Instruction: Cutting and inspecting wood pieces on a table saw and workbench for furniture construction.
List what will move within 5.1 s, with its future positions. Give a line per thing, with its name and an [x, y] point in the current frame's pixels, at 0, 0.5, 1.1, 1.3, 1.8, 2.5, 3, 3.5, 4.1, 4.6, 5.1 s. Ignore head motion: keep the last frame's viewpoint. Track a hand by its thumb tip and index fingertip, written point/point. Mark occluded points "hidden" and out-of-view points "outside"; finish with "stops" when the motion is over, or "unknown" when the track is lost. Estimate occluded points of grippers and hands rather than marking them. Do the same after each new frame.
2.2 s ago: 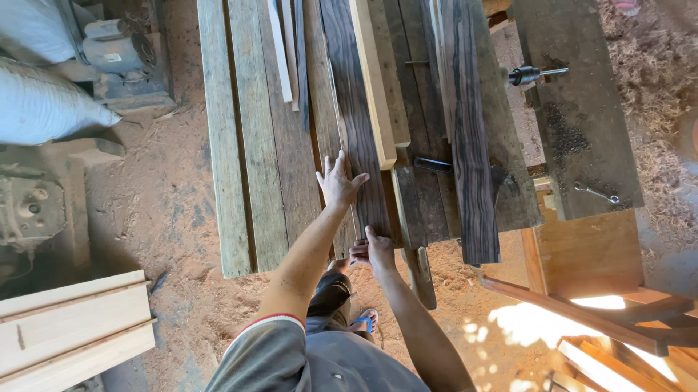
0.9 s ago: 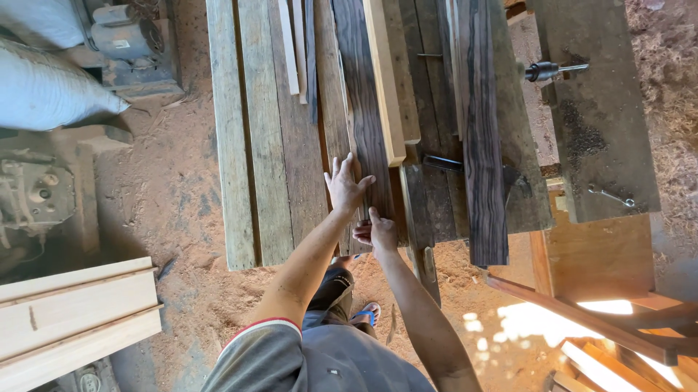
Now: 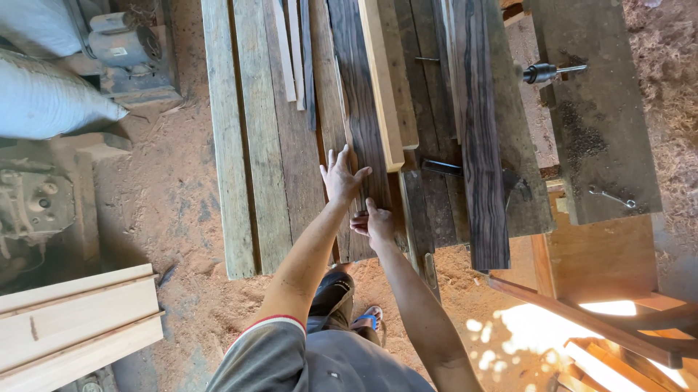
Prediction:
dark striped wood plank with pale edge: [357, 94] [354, 82] [352, 64] [351, 65] [354, 74] [354, 78] [355, 73] [354, 68] [351, 67] [351, 59] [350, 50]
left hand: [371, 170]/[345, 146] [368, 182]/[348, 160] [368, 175]/[347, 152] [367, 173]/[346, 151] [360, 191]/[354, 164] [356, 187]/[356, 160] [352, 182]/[356, 156] [354, 174]/[356, 151] [350, 164]/[357, 149] [346, 162]/[360, 145] [306, 54]/[310, 57]
right hand: [369, 199]/[358, 213] [369, 193]/[359, 204] [368, 186]/[359, 199] [367, 184]/[358, 198] [367, 177]/[363, 196] [367, 172]/[359, 189] [367, 166]/[362, 184] [366, 160]/[361, 176] [366, 156]/[360, 171] [372, 141]/[376, 130] [373, 145]/[379, 137]

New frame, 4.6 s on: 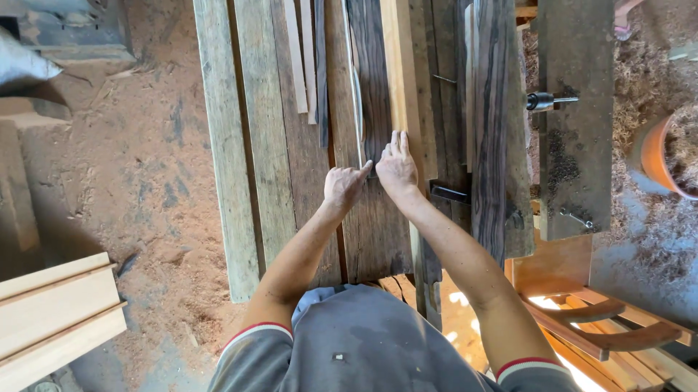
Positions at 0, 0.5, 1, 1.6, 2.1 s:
dark striped wood plank with pale edge: [371, 68] [370, 55] [372, 46] [372, 53] [372, 63]
left hand: [355, 178]/[371, 161] [329, 64]/[333, 69] [353, 31]/[365, 28] [352, 34]/[364, 29] [347, 40]/[365, 28]

